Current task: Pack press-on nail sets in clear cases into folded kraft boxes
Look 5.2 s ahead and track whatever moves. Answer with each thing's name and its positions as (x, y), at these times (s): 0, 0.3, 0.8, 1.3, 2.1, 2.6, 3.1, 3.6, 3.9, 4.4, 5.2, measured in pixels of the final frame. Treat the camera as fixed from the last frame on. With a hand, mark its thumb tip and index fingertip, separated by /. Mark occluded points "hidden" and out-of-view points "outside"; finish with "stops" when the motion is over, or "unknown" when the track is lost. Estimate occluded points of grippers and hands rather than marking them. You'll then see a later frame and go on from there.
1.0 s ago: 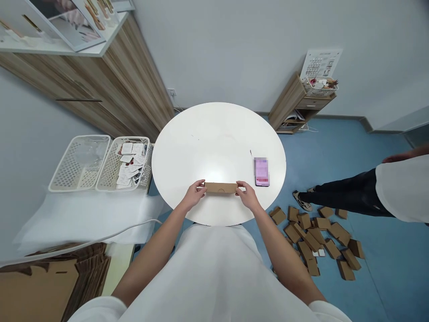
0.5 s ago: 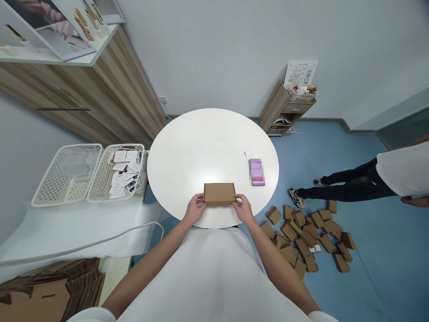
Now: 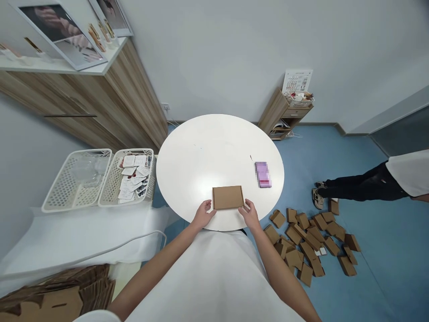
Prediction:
folded brown kraft box: (228, 198) (228, 196) (228, 197) (228, 198) (227, 195) (271, 208) (319, 232) (300, 226) (300, 226) hidden hidden
left hand: (216, 209)/(211, 200) (216, 205)/(212, 198) (217, 204)/(214, 200) (220, 210)/(214, 200) (218, 196)/(213, 195) (267, 207)/(259, 200) (317, 227)/(307, 223) (293, 225)/(281, 214) (262, 220)/(254, 216) (237, 220)/(231, 217) (159, 209)/(159, 205)
right hand: (240, 207)/(245, 198) (244, 203)/(246, 198) (241, 203)/(242, 201) (239, 205)/(242, 202) (242, 203)/(243, 194) (286, 218)/(285, 212) unknown

